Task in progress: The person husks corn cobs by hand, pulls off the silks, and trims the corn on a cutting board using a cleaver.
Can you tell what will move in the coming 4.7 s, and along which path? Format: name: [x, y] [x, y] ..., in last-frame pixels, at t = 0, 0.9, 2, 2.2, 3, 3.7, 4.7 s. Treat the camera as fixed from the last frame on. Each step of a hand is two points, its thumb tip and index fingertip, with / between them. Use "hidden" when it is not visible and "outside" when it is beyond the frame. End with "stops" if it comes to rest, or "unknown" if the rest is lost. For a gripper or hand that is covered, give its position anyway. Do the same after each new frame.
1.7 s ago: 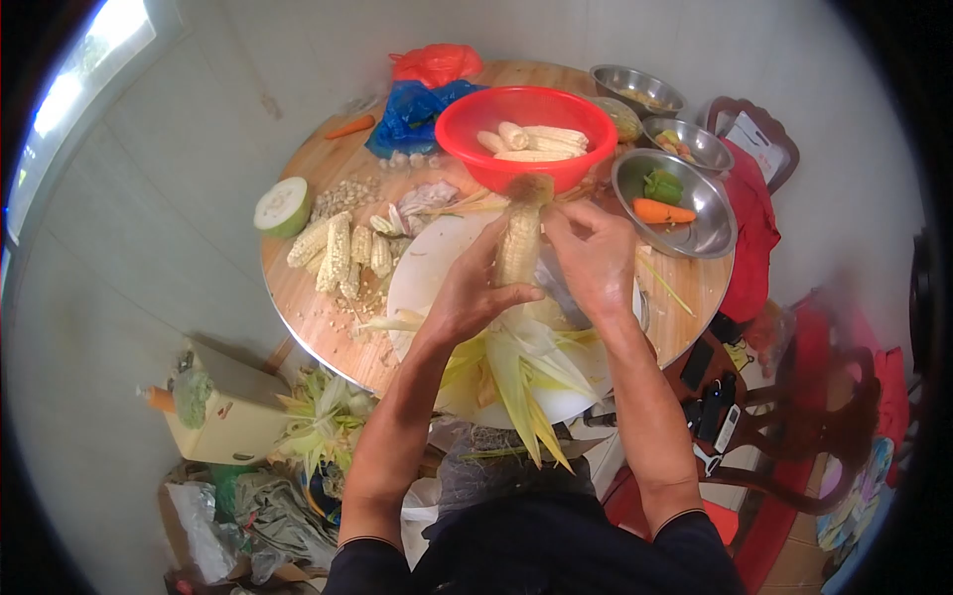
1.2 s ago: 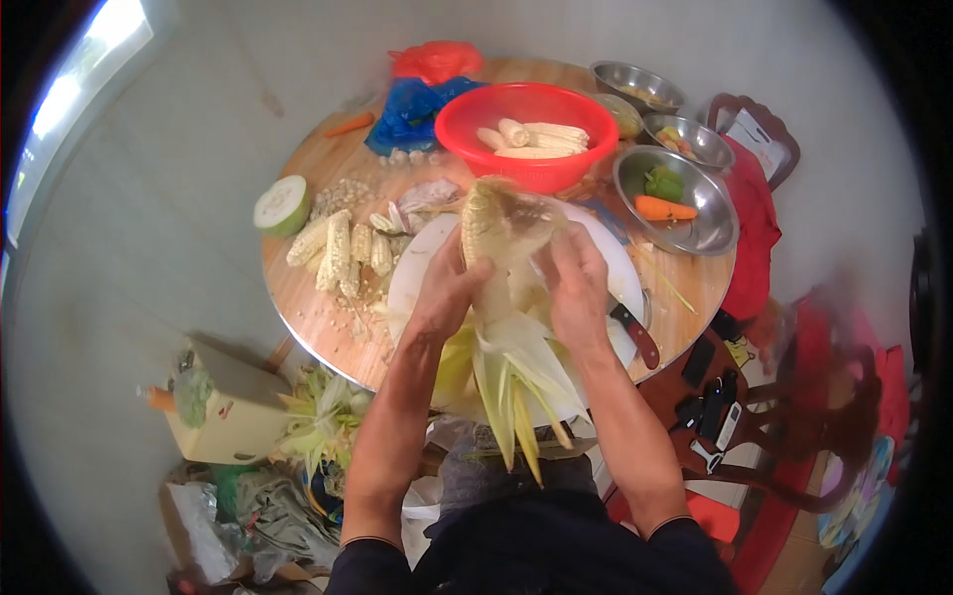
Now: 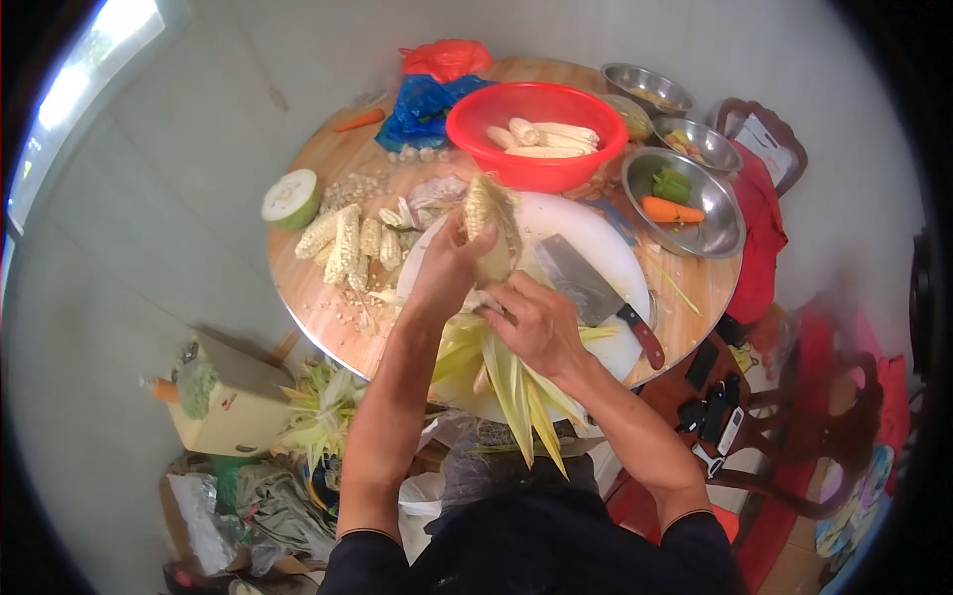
pale corn cob: [485, 238] [506, 228] [524, 254] [526, 250] [468, 238] [444, 258] [443, 248]
bunch of corn husks: [503, 364] [506, 340] [516, 364] [515, 364] [512, 324] [492, 335] [493, 335]
left hand: [489, 223]/[489, 203] [508, 224]/[511, 193] [509, 226]/[525, 214] [511, 228]/[527, 220] [453, 204]/[463, 191] [409, 200]/[426, 197] [408, 201]/[404, 196]
right hand: [488, 314]/[491, 292] [517, 232]/[541, 201] [537, 214]/[540, 210] [555, 208]/[560, 212] [590, 236]/[582, 230] [548, 325]/[533, 328] [507, 282]/[525, 261]

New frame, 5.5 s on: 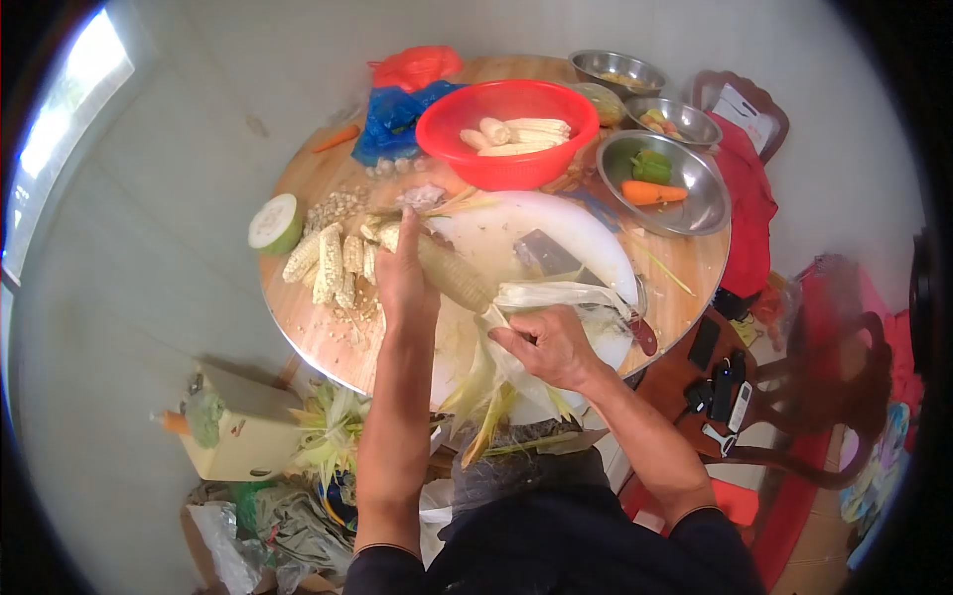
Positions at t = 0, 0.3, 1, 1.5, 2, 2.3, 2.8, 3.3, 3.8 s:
pale corn cob: [444, 268] [447, 265] [441, 274] [474, 266] [455, 285] [429, 298] [427, 292] [425, 291] [355, 291]
bunch of corn husks: [506, 357] [511, 354] [508, 371] [547, 371] [553, 372] [541, 367] [549, 354] [552, 360] [515, 335]
left hand: [411, 210]/[424, 216] [417, 210]/[425, 210] [400, 218]/[399, 218] [432, 215]/[451, 224] [471, 314]/[429, 278] [476, 307]/[475, 285] [464, 297]/[465, 276] [468, 286]/[457, 275] [393, 297]/[367, 277]
right hand: [497, 332]/[534, 342] [503, 329]/[533, 340] [478, 329]/[483, 300] [510, 324]/[499, 310] [511, 328]/[516, 308] [494, 324]/[500, 297] [497, 299]/[498, 277] [492, 304]/[496, 280] [531, 245]/[548, 236]

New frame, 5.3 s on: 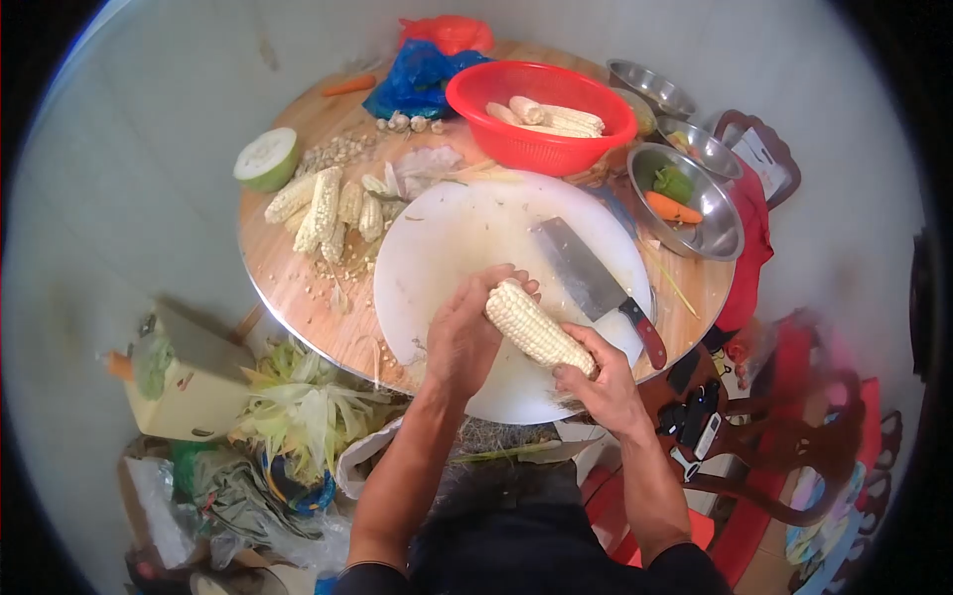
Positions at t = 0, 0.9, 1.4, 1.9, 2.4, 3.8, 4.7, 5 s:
pale corn cob: [538, 330] [550, 315] [558, 341] [560, 331] [552, 346] [505, 329] [537, 346] [532, 353]
tuft of corn silk: hidden [593, 285] [610, 299] [621, 298] hidden [656, 329] [579, 306] [595, 286]
left hand: [456, 274]/[503, 265] [547, 356]/[529, 328] [559, 353]/[560, 356] [555, 352]/[544, 340] [548, 347]/[559, 350] [480, 298]/[526, 309] [527, 334]/[551, 329] [511, 327]/[558, 340]
right hand: [554, 367]/[556, 332] [603, 303]/[610, 267] [608, 304]/[614, 321] [624, 288]/[623, 305] [582, 313]/[573, 315] [674, 306]/[664, 310] [580, 282]/[570, 293] [606, 263]/[591, 268]

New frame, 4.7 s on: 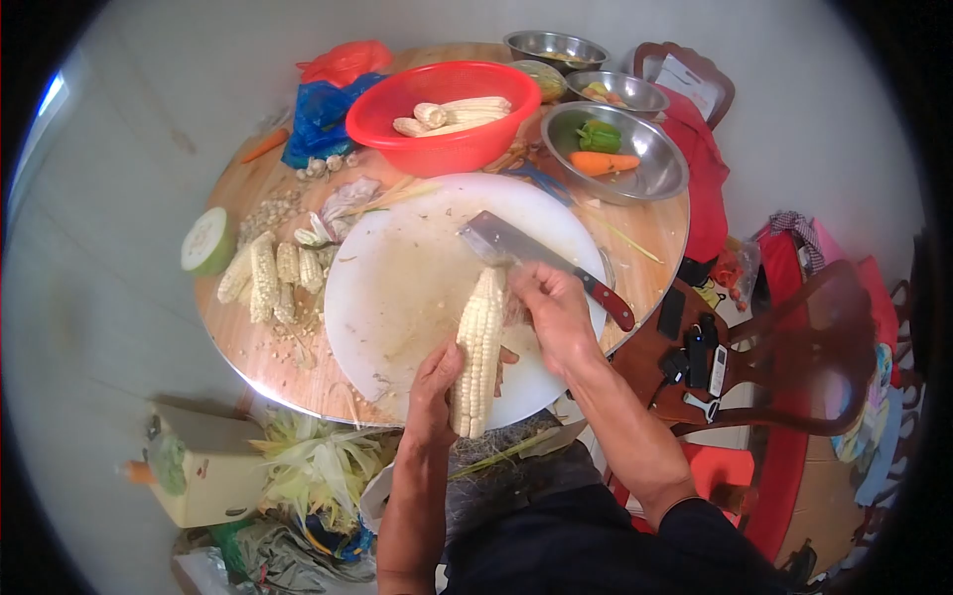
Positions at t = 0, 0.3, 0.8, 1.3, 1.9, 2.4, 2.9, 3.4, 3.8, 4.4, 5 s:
pale corn cob: [478, 353] [476, 360] [465, 361] [461, 362] [447, 345] [473, 352] [473, 350] [482, 348] [463, 348] [471, 357] [477, 360]
tuft of corn silk: [515, 297] [520, 274] [540, 294] [504, 332] [553, 304] [508, 312] [525, 308] [526, 306] hidden hidden hidden
left hand: [458, 345]/[492, 329] [442, 342]/[502, 339] [432, 339]/[484, 331] [422, 333]/[467, 321] [417, 322]/[455, 311] [469, 347]/[474, 321] [453, 342]/[480, 322] [459, 337]/[469, 310] [435, 329]/[457, 313] [446, 338]/[483, 327] [446, 343]/[485, 330]
right hand: [509, 274]/[502, 287] [524, 247]/[511, 257] [557, 248]/[538, 241] [482, 360]/[494, 326] [535, 301]/[529, 309] [479, 282]/[481, 292] [505, 295]/[503, 302] [499, 300]/[505, 290] [500, 386]/[500, 384] [490, 298]/[496, 297] [485, 285]/[484, 291]

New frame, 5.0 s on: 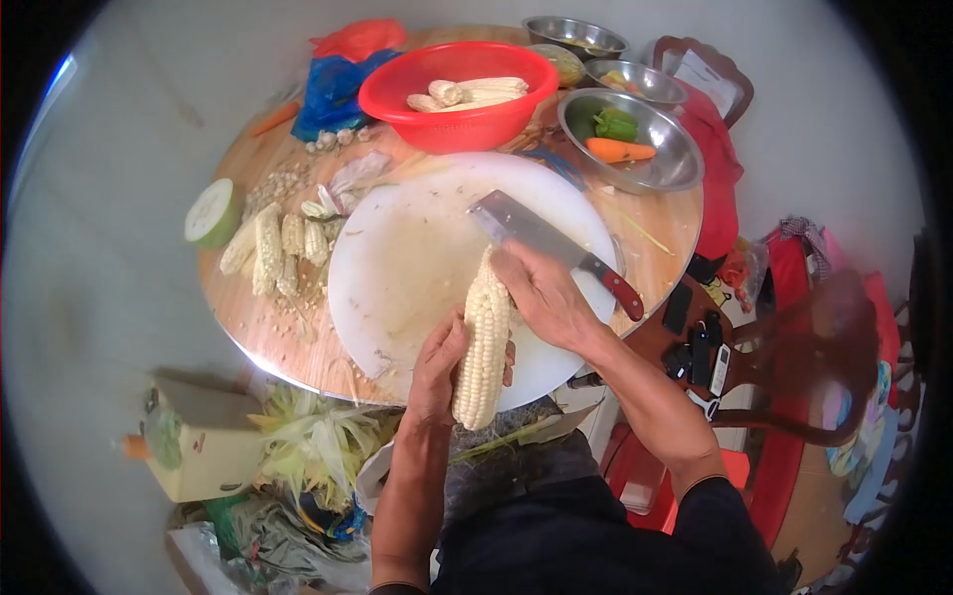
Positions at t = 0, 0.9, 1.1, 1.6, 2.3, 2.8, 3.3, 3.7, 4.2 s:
pale corn cob: [484, 341] [468, 336] [470, 334] [471, 335] [472, 339] [460, 333] [339, 308] [236, 358] [341, 329]
left hand: [453, 321]/[494, 310] [446, 315]/[469, 296] [450, 310]/[475, 293] [440, 310]/[471, 296] [443, 313]/[486, 313] [421, 296]/[478, 290] [281, 290]/[325, 262] [163, 325]/[203, 268] [280, 311]/[318, 276]
right hand: [496, 263]/[494, 270] [507, 295]/[514, 302] [503, 306]/[509, 317] [509, 285]/[518, 290] [487, 281]/[495, 287] [491, 333]/[501, 335] [497, 322]/[496, 347] [304, 436]/[282, 414] [386, 358]/[374, 346]

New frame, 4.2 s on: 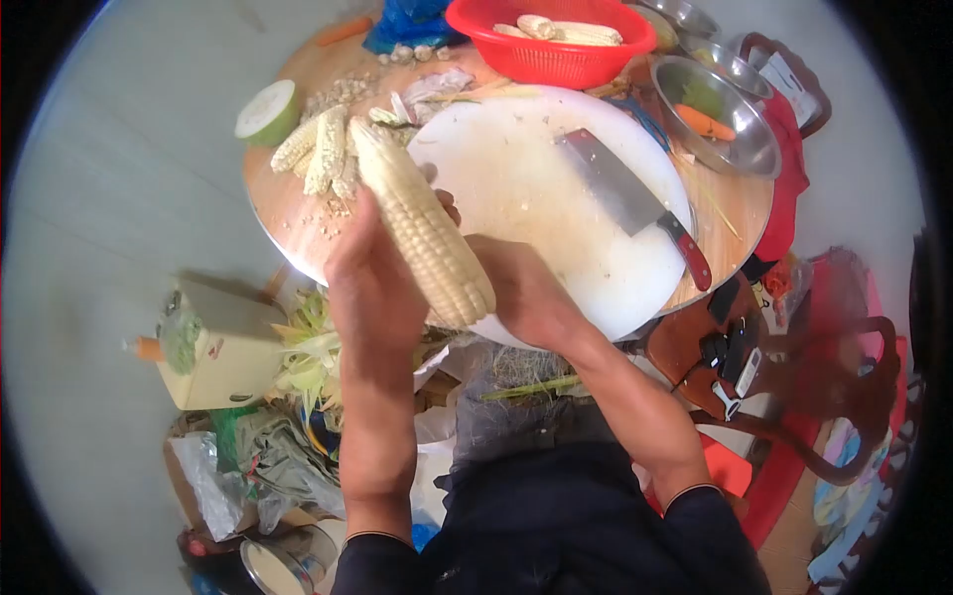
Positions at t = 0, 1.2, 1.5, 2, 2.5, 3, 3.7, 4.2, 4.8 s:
pale corn cob: [420, 223] [531, 230] [549, 224] [559, 210] [565, 213] [594, 210] [584, 212] [608, 214] [592, 218]
left hand: [354, 191]/[403, 161] [517, 257]/[514, 278] [488, 229]/[503, 257] [558, 296]/[533, 293] [544, 300]/[538, 293] [552, 302]/[539, 287] [555, 282]/[542, 280] [552, 284]/[542, 283] [345, 300]/[345, 281]
right hand: [459, 268]/[443, 254] [606, 212]/[524, 237] [612, 216]/[535, 238] [586, 235]/[546, 226] [588, 254]/[560, 228] [613, 246]/[575, 226] [595, 262]/[569, 232] [623, 247]/[583, 222] [631, 225]/[565, 218]

